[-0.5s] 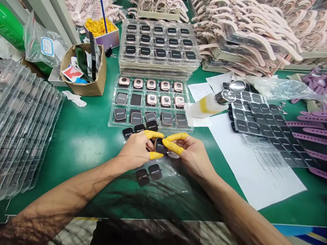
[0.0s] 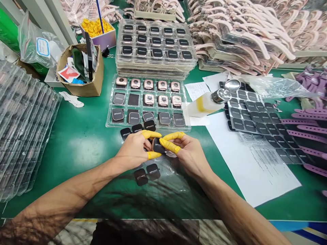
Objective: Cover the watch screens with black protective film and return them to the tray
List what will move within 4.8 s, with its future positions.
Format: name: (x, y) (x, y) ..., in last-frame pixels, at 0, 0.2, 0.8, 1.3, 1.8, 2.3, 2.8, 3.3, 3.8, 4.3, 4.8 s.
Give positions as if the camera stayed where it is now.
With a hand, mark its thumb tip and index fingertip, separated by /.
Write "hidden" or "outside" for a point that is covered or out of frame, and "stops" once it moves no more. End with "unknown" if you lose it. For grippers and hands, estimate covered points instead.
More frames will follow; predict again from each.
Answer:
pink square smartwatch body: (157, 146) (157, 145) (153, 141) (131, 98) (132, 100) stops
pink square smartwatch body: (149, 99) (149, 99) (149, 99) (149, 99) (149, 98) (163, 128) (157, 156) (165, 153) (159, 146) (157, 146) (151, 136)
white cleaning cloth: (171, 154) (171, 154) (171, 154) (171, 154) (171, 154) (171, 154) (171, 154) (171, 154) (186, 149) (164, 145) (173, 135)
clear backing sheet with black films: (144, 154) (144, 154) (144, 154) (144, 154) (144, 154) (144, 154) (144, 154) (144, 154) (144, 154) (144, 154) (142, 160)
left hand: (161, 155)/(158, 146) (160, 155)/(159, 140) (165, 157)/(155, 134) (134, 108)/(131, 95) (145, 100)/(143, 96) (160, 118)/(157, 124) (175, 172)/(157, 151) (173, 168)/(164, 139) (167, 162)/(157, 135) (160, 160)/(157, 140) (158, 149)/(153, 130)
right hand: (158, 145)/(162, 140) (159, 144)/(163, 138) (161, 148)/(157, 132) (146, 175)/(140, 153) (146, 175)/(141, 155) (184, 145)/(185, 136) (167, 159)/(155, 157) (168, 148)/(167, 151) (186, 152)/(186, 147) (158, 144)/(155, 144) (157, 171)/(150, 162)

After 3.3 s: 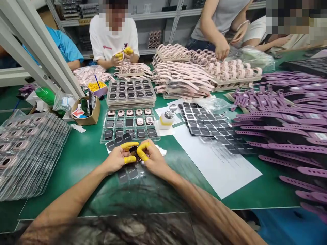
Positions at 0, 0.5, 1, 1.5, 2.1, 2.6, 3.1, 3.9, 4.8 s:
pink square smartwatch body: (134, 150) (133, 148) (134, 151) (129, 143) (127, 144) (127, 143) (127, 142) (131, 147) (137, 154)
white cleaning cloth: (161, 150) (154, 151) (135, 147) (143, 141) stops
black protective film: hidden hidden hidden hidden hidden hidden (131, 170) (151, 179) (136, 153)
left hand: (139, 160)/(139, 146) (139, 159)/(135, 143) (138, 161)/(137, 148) (134, 152)/(132, 141) (132, 150)/(132, 142) (132, 149)/(132, 141) (132, 149)/(131, 140) (136, 154)/(135, 143) (139, 162)/(140, 150)
right hand: (138, 149)/(139, 152) (158, 155)/(159, 152) (135, 149)/(133, 149) (137, 170)/(130, 162) (134, 163)/(131, 164) (133, 157)/(131, 156) (135, 172)/(133, 160) (142, 163)/(142, 169) (135, 151)/(140, 150)

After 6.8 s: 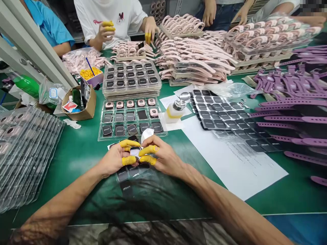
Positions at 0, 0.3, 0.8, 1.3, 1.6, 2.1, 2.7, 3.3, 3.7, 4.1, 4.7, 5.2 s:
pink square smartwatch body: (135, 153) (135, 149) (132, 152) (135, 146) (133, 147) (136, 151) (140, 153) (139, 153) (138, 152) (135, 112) (139, 114) (142, 116)
pink square smartwatch body: (154, 112) (154, 112) (154, 112) (154, 112) (154, 112) (154, 112) (154, 112) (154, 112) (154, 112) (154, 112) (155, 111) (142, 135)
white cleaning cloth: (147, 135) (147, 135) (135, 152) (158, 138) stops
clear backing sheet with black films: (128, 167) (128, 167) (128, 167) (128, 167) (125, 169) (130, 161) stops
black protective film: hidden (126, 188) (126, 188) (126, 188) (123, 175) (137, 151) (139, 153) (139, 153) (139, 152) hidden hidden hidden
left hand: (141, 162)/(140, 147) (142, 162)/(139, 144) (142, 163)/(139, 147) (141, 157)/(135, 142) (138, 157)/(134, 142) (141, 162)/(140, 145) (143, 162)/(143, 147) (142, 162)/(142, 147) (143, 161)/(141, 146) (141, 110)/(139, 108) (153, 115)/(153, 115) (141, 130)/(142, 131)
right hand: (141, 158)/(140, 157) (151, 157)/(155, 151) (142, 151)/(138, 151) unknown

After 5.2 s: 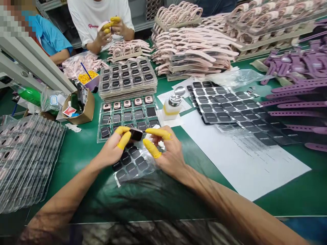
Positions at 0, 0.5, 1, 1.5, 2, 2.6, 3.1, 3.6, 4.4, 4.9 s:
pink square smartwatch body: (136, 135) (135, 152) (135, 152) (131, 146) (135, 149) stops
white cleaning cloth: (159, 139) (159, 139) (159, 139) (159, 139) (156, 138) (153, 136) (193, 93) (181, 95) (176, 99) (131, 148)
left hand: (134, 130)/(136, 130) (143, 164)/(135, 143) (142, 161)/(137, 146) (137, 156)/(130, 141) (137, 160)/(135, 144) stops
right hand: (144, 145)/(142, 135) (135, 152)/(136, 154) (134, 153)/(134, 149) (148, 159)/(152, 157) unknown

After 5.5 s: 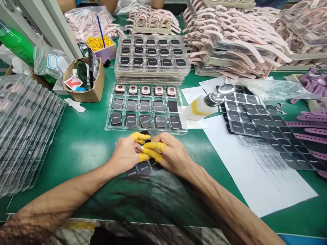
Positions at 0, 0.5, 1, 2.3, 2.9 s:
pink square smartwatch body: (147, 144) (150, 144) (148, 140) (152, 146) (153, 149)
white cleaning cloth: (144, 148) (164, 143) (175, 135) (172, 129) (172, 129)
black protective film: hidden hidden hidden (159, 154) (153, 148)
left hand: (154, 160)/(151, 140) (155, 155)/(149, 138) (154, 155)/(147, 134) (151, 157)/(152, 140) (154, 158)/(153, 141)
right hand: (153, 147)/(148, 149) (160, 142)/(158, 141) (171, 149)/(168, 142) (154, 151)/(160, 146) (151, 145)/(156, 142)

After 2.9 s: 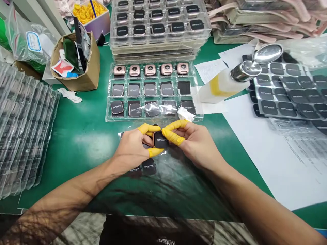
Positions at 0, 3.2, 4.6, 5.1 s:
pink square smartwatch body: (160, 140) (184, 87) stops
pink square smartwatch body: (183, 69) (152, 131) (146, 125) (151, 132)
white cleaning cloth: (185, 114) hidden (170, 123) (170, 123)
clear backing sheet with black films: (144, 157) (144, 157) (147, 156) (147, 163)
left hand: (162, 150)/(160, 130) (163, 149)/(153, 125) (154, 139)/(150, 120) (158, 146)/(152, 124)

